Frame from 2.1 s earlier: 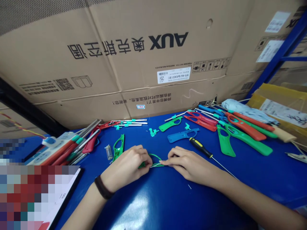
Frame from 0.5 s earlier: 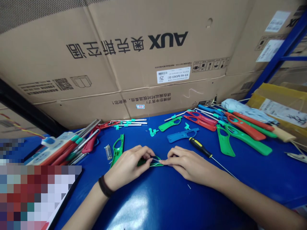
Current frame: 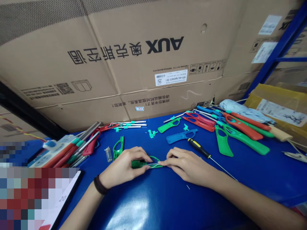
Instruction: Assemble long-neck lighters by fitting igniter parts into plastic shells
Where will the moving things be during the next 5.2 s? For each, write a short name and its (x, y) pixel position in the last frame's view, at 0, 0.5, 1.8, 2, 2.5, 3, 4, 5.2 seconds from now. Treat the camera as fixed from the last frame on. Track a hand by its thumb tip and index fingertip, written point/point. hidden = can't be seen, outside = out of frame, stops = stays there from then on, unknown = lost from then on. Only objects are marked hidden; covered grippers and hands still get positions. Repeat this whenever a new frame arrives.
left hand: (148, 167)/(153, 165) (148, 169)/(150, 170) (146, 168)/(153, 169) (145, 168)/(151, 170) (148, 171)/(150, 170) (148, 169)/(151, 171) (155, 169)/(153, 168) (100, 138)/(96, 147)
right hand: (170, 165)/(160, 165) (170, 165)/(160, 167) (170, 164)/(159, 165) (169, 165)/(159, 166) (171, 165)/(159, 165) (166, 168)/(157, 166) (161, 163)/(160, 163) (160, 161)/(153, 162)

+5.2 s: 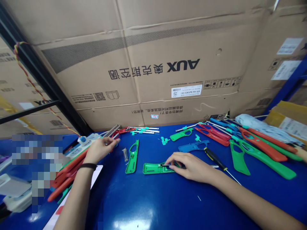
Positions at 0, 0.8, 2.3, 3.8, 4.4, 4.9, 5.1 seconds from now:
small clear fuel tank: (125, 155) (151, 159) (154, 160) stops
left hand: (121, 138)/(116, 146) (155, 161)/(157, 160) (157, 161)/(159, 160) (156, 160)/(158, 160) (158, 161)/(160, 160) stops
right hand: (172, 167)/(166, 166) (167, 167)/(165, 167) (167, 163)/(167, 163) stops

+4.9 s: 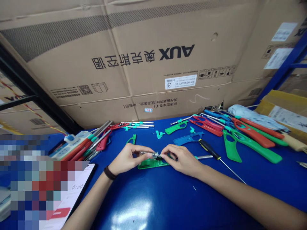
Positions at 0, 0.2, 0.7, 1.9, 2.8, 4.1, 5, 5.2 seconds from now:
green plastic shell cover half: (132, 140) (132, 140) (132, 140) (132, 140) (132, 140) (132, 140) (129, 154) (134, 141)
small clear fuel tank: (149, 155) (149, 155) (150, 155) (149, 161) (149, 162) (146, 165) stops
left hand: (153, 156)/(155, 154) (153, 155)/(156, 154) (154, 156)/(156, 154) (152, 164)/(151, 163) (152, 162)/(152, 161) (150, 163)/(151, 164) (137, 147)/(129, 149) (140, 141)/(133, 141)
right hand: (163, 156)/(162, 157) (163, 156)/(162, 157) (163, 156)/(162, 158) (160, 163)/(159, 163) (161, 163)/(158, 161) (158, 172)/(159, 172) (167, 152)/(163, 151) (170, 144)/(165, 142)

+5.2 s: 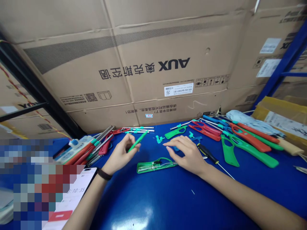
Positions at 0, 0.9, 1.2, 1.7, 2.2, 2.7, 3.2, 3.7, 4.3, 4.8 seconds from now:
green plastic shell cover half: (135, 145) (140, 150) (138, 148) (134, 149) stops
small teal plastic trigger: (159, 139) (159, 139) (159, 139) (154, 148) (155, 154) (158, 154) (159, 153) (158, 153) (158, 155) (161, 157)
left hand: (141, 145)/(135, 145) (147, 153)/(146, 149) (142, 150)/(143, 145) (152, 153)/(153, 146) (151, 152)/(152, 153) (155, 157)/(153, 161) (153, 154)/(155, 155) (152, 153)/(154, 153) (154, 156)/(164, 150) (161, 164)/(164, 149)
right hand: (169, 148)/(164, 145) (169, 146)/(165, 140) (161, 143)/(159, 137) (156, 149)/(159, 148) (157, 160)/(155, 152) (159, 151)/(155, 149) (160, 156)/(156, 150) (161, 158)/(154, 149) (159, 158)/(157, 155) (159, 154)/(160, 157)

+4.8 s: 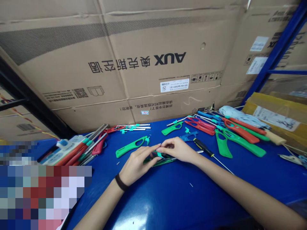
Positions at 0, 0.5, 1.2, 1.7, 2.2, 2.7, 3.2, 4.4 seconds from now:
green lighter shell with metal neck: (157, 162) (157, 162) (158, 162) (159, 163) (159, 163) (160, 161) (163, 162) (162, 164)
left hand: (159, 160)/(161, 145) (155, 154)/(155, 152) (161, 168)/(158, 161) (157, 164)/(158, 163) (159, 165)/(159, 163) (160, 162)/(160, 163) (160, 170)/(166, 169) (160, 171)/(166, 166)
right hand: (156, 150)/(158, 153) (159, 153)/(157, 151) (165, 151)/(163, 152) (162, 154)/(161, 155) (161, 154)/(161, 155) (163, 153)/(161, 153) (164, 155)/(163, 155) (165, 158)/(165, 160)

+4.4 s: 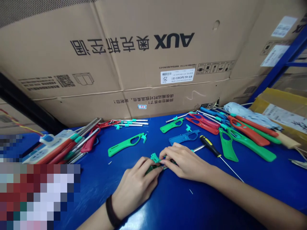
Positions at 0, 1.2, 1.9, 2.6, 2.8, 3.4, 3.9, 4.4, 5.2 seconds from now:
green lighter shell with metal neck: (159, 167) (161, 165) (160, 166) (160, 167) (160, 165) (168, 165) (167, 167) (166, 166) (161, 167)
small teal plastic trigger: (155, 158) (161, 161) (161, 163) (162, 155) (161, 151) (161, 150) (161, 155) (161, 156) (160, 158)
left hand: (156, 175)/(163, 168) (157, 173)/(164, 168) (157, 172)/(164, 168) (156, 172)/(157, 166) (160, 169)/(159, 165) (164, 167)/(165, 168) (158, 169)/(160, 174) (162, 173)/(164, 172) (152, 176)/(159, 173)
right hand: (162, 160)/(162, 162) (166, 161)/(167, 163) (167, 161)/(167, 165) (170, 155)/(170, 158) (169, 152)/(169, 155) (171, 150)/(170, 155) (170, 155)/(170, 157) (169, 156)/(170, 158) (168, 159)/(167, 161)

